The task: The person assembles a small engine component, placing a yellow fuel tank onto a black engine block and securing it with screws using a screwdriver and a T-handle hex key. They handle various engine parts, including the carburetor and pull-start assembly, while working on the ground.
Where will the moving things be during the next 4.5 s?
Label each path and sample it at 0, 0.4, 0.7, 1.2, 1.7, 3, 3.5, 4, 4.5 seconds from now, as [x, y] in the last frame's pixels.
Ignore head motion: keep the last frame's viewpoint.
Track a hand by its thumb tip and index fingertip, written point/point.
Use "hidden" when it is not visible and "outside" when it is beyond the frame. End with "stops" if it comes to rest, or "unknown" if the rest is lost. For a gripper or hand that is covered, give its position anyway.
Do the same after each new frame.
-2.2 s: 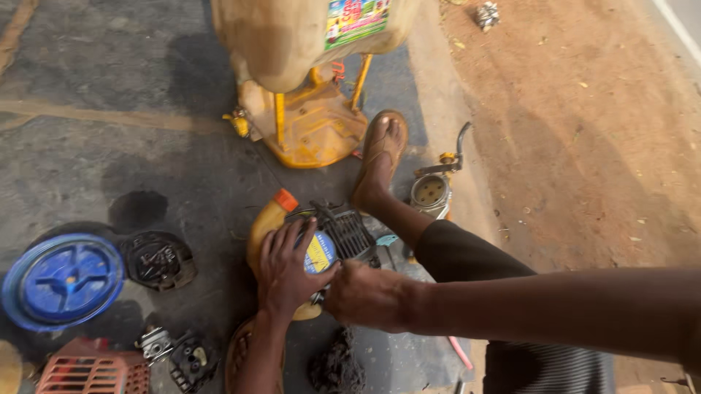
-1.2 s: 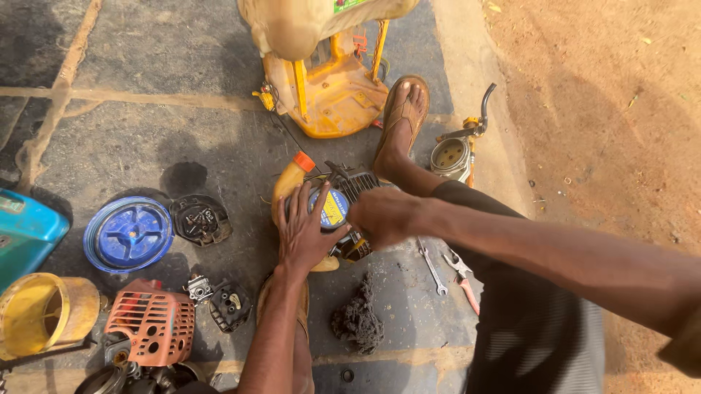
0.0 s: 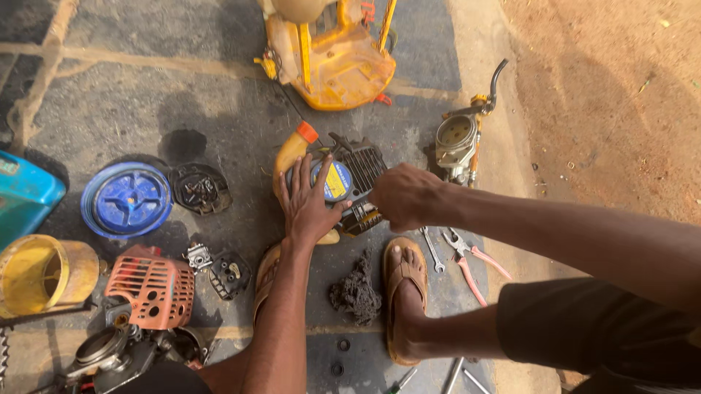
left hand: [360, 199]/[334, 139] [351, 203]/[331, 147] [354, 205]/[330, 152] [353, 222]/[356, 209] [356, 218]/[358, 215] [345, 224]/[353, 224] [352, 221]/[355, 213] [357, 218]/[360, 206] [351, 224]/[355, 219]
right hand: [382, 222]/[389, 218] [371, 224]/[356, 207] [385, 222]/[399, 221] [365, 222]/[355, 207] [358, 218]/[360, 198] [364, 220]/[360, 202] [374, 223]/[348, 208] [371, 211]/[362, 201] [360, 219]/[369, 214]

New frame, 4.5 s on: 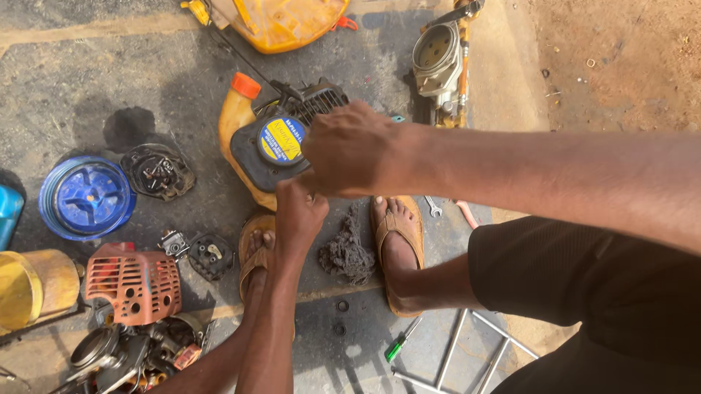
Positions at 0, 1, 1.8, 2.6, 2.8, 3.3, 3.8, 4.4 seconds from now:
green and yellow screwdriver: hidden hidden hidden hidden hidden hidden [341, 154] [359, 113]
left hand: [321, 182]/[326, 175] [313, 184]/[309, 182] [312, 182]/[311, 172] [321, 183]/[314, 177] [319, 185]/[314, 175] [322, 206]/[313, 189] [324, 205]/[317, 193] [354, 236]/[351, 228]
right hand: [319, 178]/[332, 169] [316, 189]/[279, 196] [311, 188]/[280, 171] [320, 164]/[303, 154] [320, 174]/[286, 144] [330, 143]/[313, 133] [336, 143]/[328, 135] [354, 129]/[353, 126]

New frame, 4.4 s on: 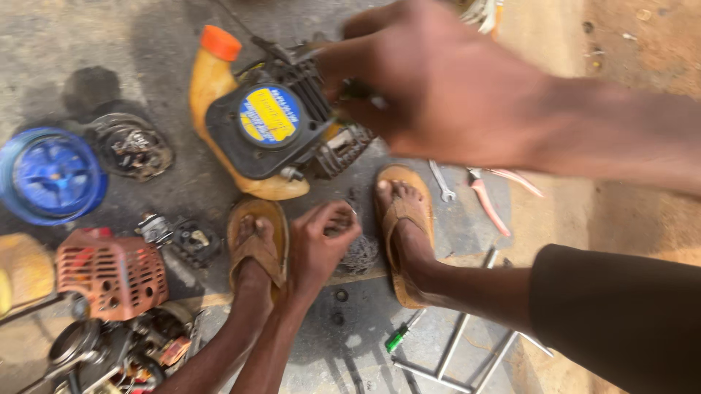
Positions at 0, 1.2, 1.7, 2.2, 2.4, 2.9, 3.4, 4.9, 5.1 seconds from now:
black engine with yellow fuel tank: [274, 114] [274, 114] [274, 114] [271, 99] [267, 97] [270, 98] [288, 121] [275, 141] [275, 147]
green and yellow screwdriver: [356, 96] [458, 202] [422, 177] stops
left hand: [353, 220]/[350, 212] [125, 131]/[124, 123] [101, 170]/[105, 173] [163, 248]/[172, 221] [185, 136]/[186, 109] [185, 140]/[196, 89] [195, 95]/[215, 78] [229, 55]/[248, 59] [235, 50]/[254, 52]
right hand: [352, 106]/[351, 100] [486, 210]/[489, 208] [442, 173]/[444, 165] [340, 161]/[348, 64] [339, 172]/[345, 62] [334, 168]/[344, 67] [394, 89]/[382, 109] [381, 163]/[361, 171] [377, 192]/[376, 184]

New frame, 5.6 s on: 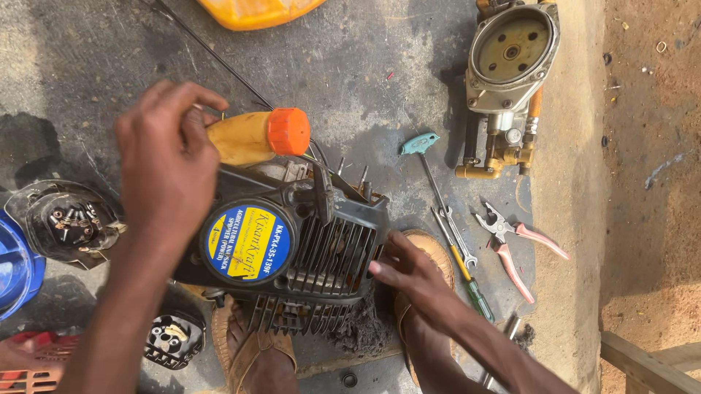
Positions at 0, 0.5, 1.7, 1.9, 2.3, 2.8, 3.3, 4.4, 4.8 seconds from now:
black engine with yellow fuel tank: [274, 230] [274, 227] [268, 230] [268, 229] [268, 233] [284, 228] [310, 220] [329, 214] [310, 215]
left hand: [192, 116]/[221, 109] [202, 121]/[221, 107] [199, 122]/[221, 111] [199, 122]/[219, 111] [200, 118]/[222, 100] [184, 116]/[184, 96] [147, 232]/[172, 230] [224, 299]/[215, 126] [222, 292]/[211, 135]
right hand: [379, 265]/[384, 233] [370, 263]/[367, 214] [372, 256]/[368, 211] [372, 258]/[372, 210] [372, 259]/[372, 214] [375, 251]/[371, 213] [388, 248]/[384, 213] [408, 248]/[414, 208] [281, 263]/[254, 193]

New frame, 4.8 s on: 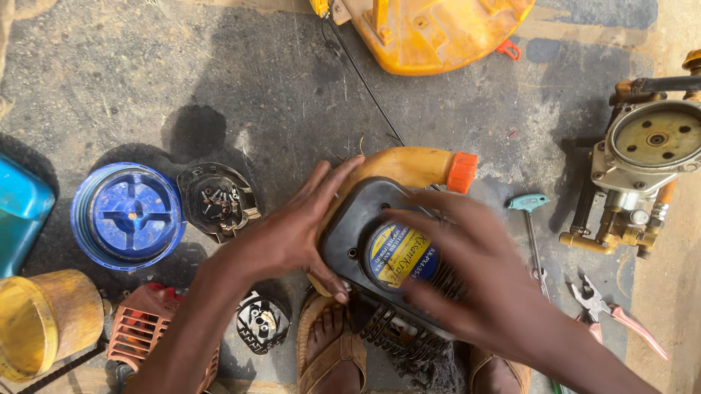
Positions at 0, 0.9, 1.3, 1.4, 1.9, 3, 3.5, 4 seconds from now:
black engine with yellow fuel tank: [400, 246] [408, 262] [412, 271] [416, 277] [434, 267] [414, 251] [407, 253] [399, 254]
left hand: [337, 300]/[356, 159] [368, 165]/[391, 158] [365, 182]/[388, 171] [367, 188]/[386, 175] [366, 190]/[371, 185] [336, 194]/[355, 186] [392, 178]/[389, 153] [372, 176]/[376, 156]
right hand: [412, 289]/[409, 222] [351, 246]/[347, 222] [367, 244]/[364, 235] [383, 248]/[379, 239] [463, 252]/[455, 241] [431, 245]/[406, 214] [443, 347]/[502, 243] [415, 328]/[486, 238]

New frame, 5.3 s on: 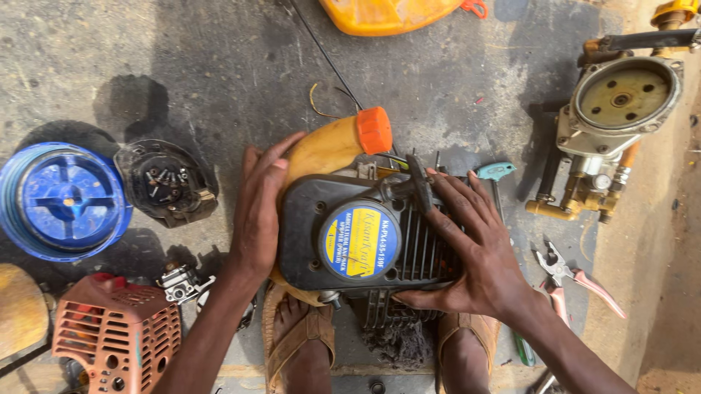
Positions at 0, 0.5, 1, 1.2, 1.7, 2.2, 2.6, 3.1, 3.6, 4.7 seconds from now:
black engine with yellow fuel tank: [364, 224] [366, 226] [367, 225] [366, 224] [361, 225] [359, 222] [356, 222] [353, 228] [357, 221] [387, 218]
left hand: [278, 166]/[297, 140] [255, 181]/[244, 158] [315, 215]/[321, 193] [316, 211]/[318, 186] [365, 283]/[372, 267] [368, 301]/[379, 285] [383, 305]/[386, 284] [379, 311]/[386, 277] [408, 313]/[416, 285] [184, 190]/[189, 173]
right hand: [403, 306]/[416, 203] [408, 301]/[418, 197] [408, 295]/[424, 196] [407, 291]/[425, 196] [402, 300]/[418, 197] [399, 300]/[416, 194] [400, 302]/[410, 192] [397, 310]/[404, 195] [407, 298]/[421, 197] [426, 281]/[434, 187]

